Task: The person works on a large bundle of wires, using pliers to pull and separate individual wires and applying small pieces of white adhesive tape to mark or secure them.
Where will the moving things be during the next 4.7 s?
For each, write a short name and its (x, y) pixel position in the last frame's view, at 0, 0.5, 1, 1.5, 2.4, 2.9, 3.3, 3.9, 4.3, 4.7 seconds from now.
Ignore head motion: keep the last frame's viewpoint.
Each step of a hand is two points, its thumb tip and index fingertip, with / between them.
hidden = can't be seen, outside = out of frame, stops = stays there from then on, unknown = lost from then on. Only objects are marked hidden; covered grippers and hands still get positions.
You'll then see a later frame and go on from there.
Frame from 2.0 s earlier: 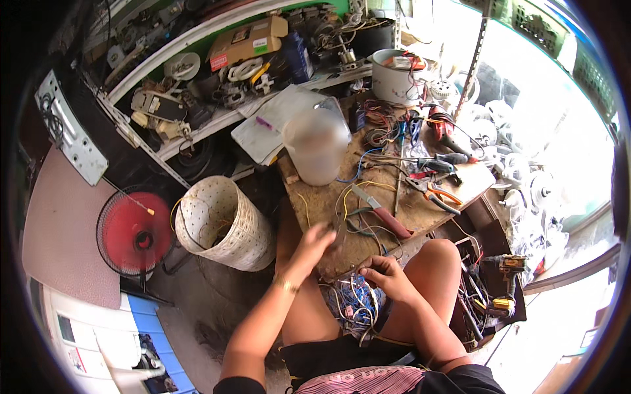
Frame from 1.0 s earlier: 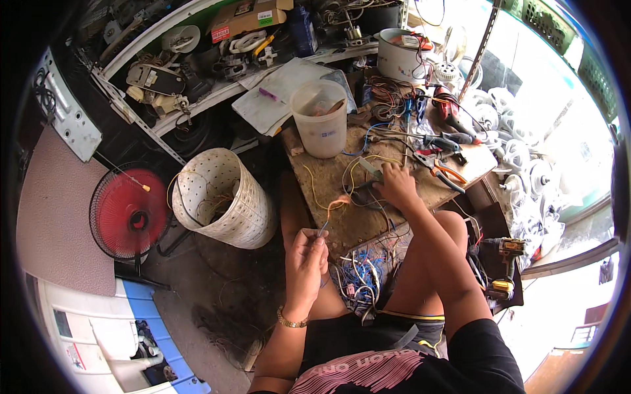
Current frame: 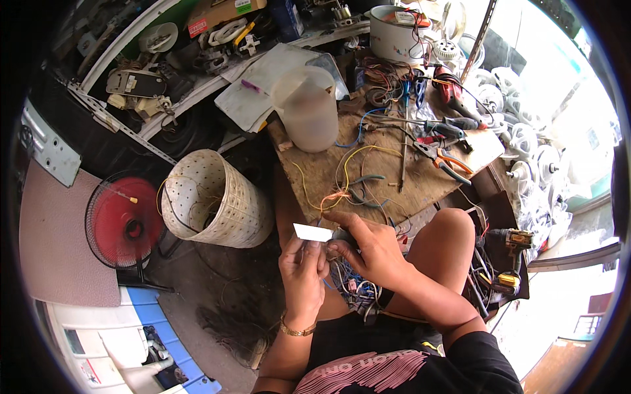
red-handled utility knife: (337, 235) (338, 235) (341, 236) (341, 238) (344, 238) (380, 177) (413, 175) stops
blue wire with exposed copper strands: (319, 221) (317, 241) (318, 243) (320, 243) (326, 218) (315, 225) (328, 232) (326, 239) (326, 247) (326, 253)
left hand: (317, 239)/(317, 223) (319, 240)/(321, 232) (324, 243)/(325, 240) (323, 245)/(326, 243) (323, 241)/(324, 233) (317, 237)/(318, 231) (327, 242)/(326, 234) (322, 243)/(318, 238) (324, 248)/(319, 250) (323, 255)/(321, 249)
right hand: (335, 246)/(332, 213) (337, 245)/(332, 218) (336, 247)/(339, 229) (334, 248)/(340, 229) (343, 242)/(346, 218) (378, 187)/(382, 171) (338, 227)/(332, 212) (340, 243)/(335, 235) (341, 254)/(334, 245) (343, 267)/(331, 251)

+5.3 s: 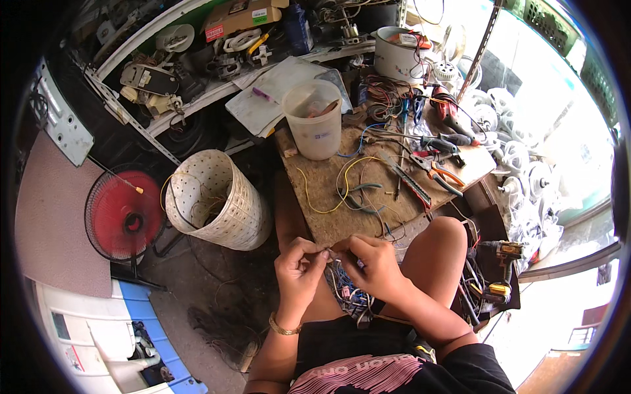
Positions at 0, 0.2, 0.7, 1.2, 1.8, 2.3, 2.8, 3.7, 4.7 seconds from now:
blue wire with exposed copper strands: (329, 252) (332, 252) (323, 256) (321, 255) (336, 257) (329, 300) (420, 262) (351, 256) (357, 252)
left hand: (326, 252)/(323, 249) (326, 253)/(323, 253) (319, 260)/(316, 260) (292, 245)/(290, 248) (295, 236)/(299, 238) (288, 283)/(289, 274) (345, 292)/(349, 284) (329, 248)/(331, 223) (338, 256)/(336, 255)
right hand: (344, 255)/(340, 248) (338, 255)/(337, 250) (334, 265)/(334, 255) (348, 257)/(345, 257) (383, 217)/(374, 228) (385, 216)/(390, 232) (428, 177)/(428, 184) (352, 259)/(354, 249) (381, 249)/(379, 242)

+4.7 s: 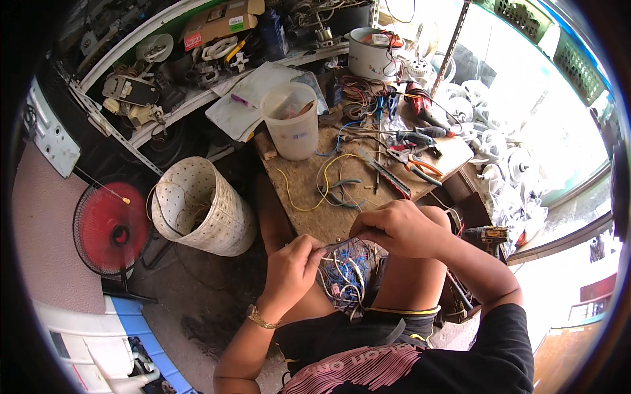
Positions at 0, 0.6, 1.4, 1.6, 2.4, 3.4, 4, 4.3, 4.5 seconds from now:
blue wire with exposed copper strands: (340, 243) (334, 240) (323, 247) (319, 244) (319, 242) (323, 242) (330, 254) (347, 310) (337, 308)
left hand: (323, 249)/(320, 248) (309, 250)/(308, 249) (323, 250)/(316, 247) (311, 251)/(307, 255) (313, 253)/(309, 258) (327, 261)/(327, 267) (322, 263)/(320, 276) (330, 311)/(321, 325) (307, 320)/(295, 334)
right hand: (364, 238)/(361, 232) (361, 227)/(358, 225) (333, 251)/(329, 242) (335, 248)/(334, 239) (318, 228)/(315, 232) (327, 238)/(322, 243) (345, 213)/(345, 224) (350, 298)/(356, 303) (385, 261)/(386, 270)

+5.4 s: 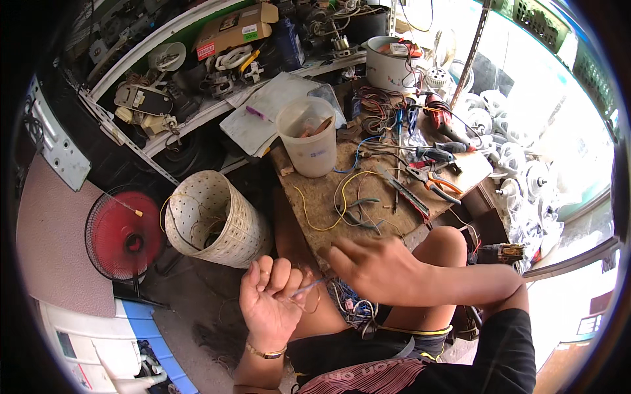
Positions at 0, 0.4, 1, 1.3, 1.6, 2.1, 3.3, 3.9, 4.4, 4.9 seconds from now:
blue wire with exposed copper strands: (308, 287) (274, 275) (309, 250) (313, 257) (312, 273) (322, 272) (327, 259) (335, 251) (346, 275) (282, 224)
left hand: (250, 260)/(260, 287) (210, 249)/(217, 272) (245, 248)/(257, 269) (253, 253)/(265, 273) (252, 254)/(266, 275) (253, 257)/(264, 273) (315, 259)/(309, 249) (329, 257)/(324, 252) (337, 275)/(340, 277) (271, 240)/(292, 258)
right hand: (349, 271)/(341, 259) (371, 309)/(359, 298) (347, 253)/(351, 250) (343, 267)/(337, 242) (328, 269)/(325, 259) (337, 271)/(339, 264) (334, 260)/(335, 250) (336, 249)/(341, 248) (434, 147)/(429, 156) (341, 280)/(342, 225)

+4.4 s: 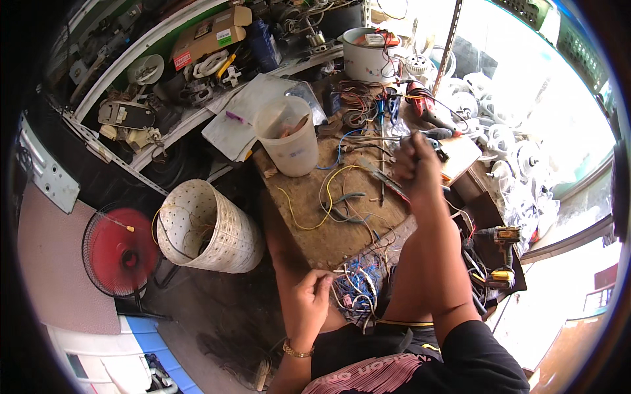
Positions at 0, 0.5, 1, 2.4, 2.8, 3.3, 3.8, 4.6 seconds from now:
red-handled utility knife: (391, 184) (391, 184) (391, 184) (391, 184) (391, 184) (391, 184) (390, 183) (382, 176)
blue wire with exposed copper strands: (335, 273) (265, 228) (290, 256) hidden hidden (306, 230) (293, 139) hidden
left hand: (326, 274)/(329, 276) (254, 245)/(278, 261) (295, 262)/(289, 245) (261, 250)/(275, 222) (267, 241)/(285, 211) (280, 214)/(289, 197) (303, 147)/(301, 146) (339, 219)/(336, 208)
right hand: (412, 136)/(408, 146) (327, 279)/(324, 224) (299, 251)/(291, 238) (265, 299)/(250, 248) (266, 284)/(246, 244) (296, 191)/(298, 147) (387, 182)/(390, 180) (381, 187)/(383, 174)

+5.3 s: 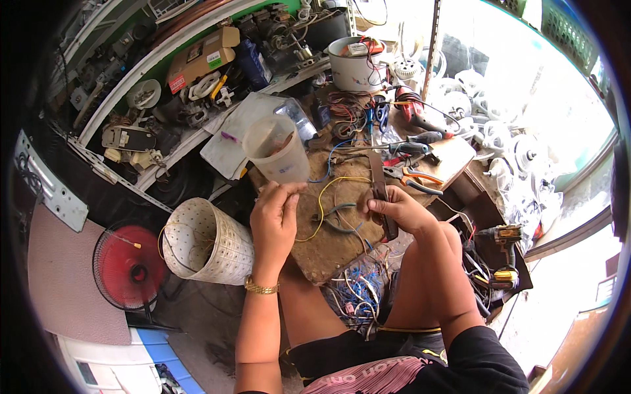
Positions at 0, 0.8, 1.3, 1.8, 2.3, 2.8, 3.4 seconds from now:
red-handled utility knife: (383, 197) (340, 218) (352, 210) (353, 213) (335, 257) (317, 264) (317, 263)
thin brown wire: (345, 222) (307, 237) (319, 244) (331, 251) (316, 252) (309, 249) (309, 248)
left hand: (296, 194)/(300, 188) (301, 242)/(289, 247) (312, 260)/(309, 272) (308, 266)/(309, 271) (300, 259)/(307, 263) (299, 266)/(311, 265) (300, 267)/(312, 266)
right hand: (365, 207)/(358, 212) (334, 228)/(342, 221) (342, 222)/(344, 213) (348, 224)/(348, 215) (329, 245)/(323, 246) (308, 261)/(304, 256) (309, 259)/(306, 257)

